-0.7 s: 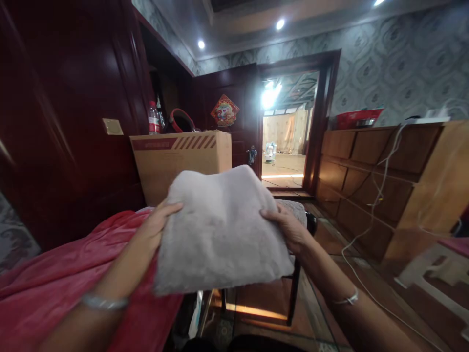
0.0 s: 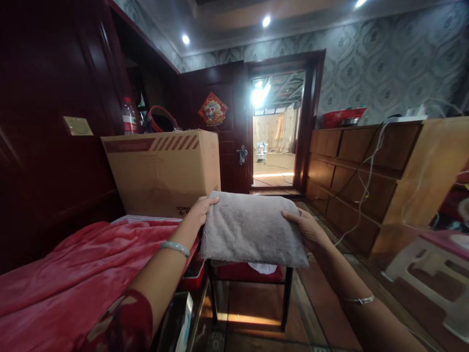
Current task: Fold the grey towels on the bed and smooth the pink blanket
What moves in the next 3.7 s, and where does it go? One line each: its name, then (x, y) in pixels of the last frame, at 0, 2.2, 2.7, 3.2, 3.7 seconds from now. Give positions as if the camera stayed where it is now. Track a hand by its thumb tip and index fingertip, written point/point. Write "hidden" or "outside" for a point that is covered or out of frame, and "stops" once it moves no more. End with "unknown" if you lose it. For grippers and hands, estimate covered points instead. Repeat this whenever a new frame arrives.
folded grey towel: (253, 229) (260, 243) (260, 243) hidden hidden
left hand: (221, 201)/(220, 201) outside unknown
right hand: (281, 213)/(279, 209) (188, 248)/(180, 231) outside outside outside

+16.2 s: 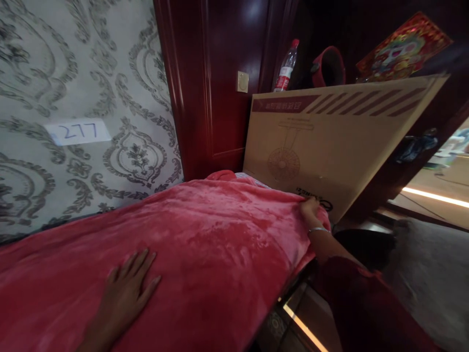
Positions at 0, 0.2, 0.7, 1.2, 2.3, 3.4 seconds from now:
pink fleece blanket: (158, 264) (156, 260) (150, 270) (143, 277) hidden (184, 229)
left hand: (157, 277)/(153, 255) (156, 276)/(153, 254) (155, 274)/(155, 251) (154, 276)/(152, 254) (220, 233)/(218, 218) (221, 235)/(219, 218)
right hand: (304, 201)/(305, 199) (297, 202)/(301, 192) (275, 227)/(279, 217) (256, 239)/(258, 225) unknown

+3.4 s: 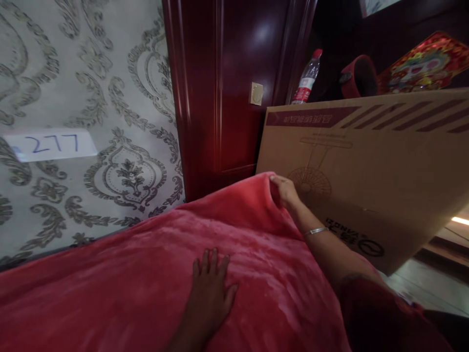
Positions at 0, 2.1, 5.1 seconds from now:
pink fleece blanket: (180, 284) hidden (189, 347)

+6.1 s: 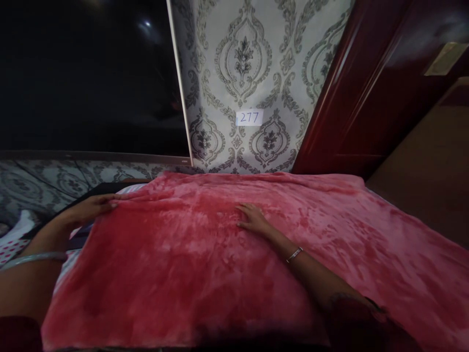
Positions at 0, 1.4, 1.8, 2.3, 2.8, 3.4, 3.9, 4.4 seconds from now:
pink fleece blanket: (253, 254) (245, 239) (244, 236) (248, 233) (256, 244) (268, 243) (267, 248) (266, 250)
left hand: (130, 197)/(125, 203) (193, 208)/(193, 201) (219, 212)/(220, 215) (217, 213)/(217, 214) (216, 215)/(218, 216) (210, 227)/(210, 225) (138, 227)/(142, 214) (115, 222)/(114, 210)
right hand: (236, 225)/(234, 208) (231, 208)/(231, 209) (243, 214)/(242, 212) (325, 218)/(318, 216) (309, 218)/(305, 215) (317, 223)/(314, 226) stops

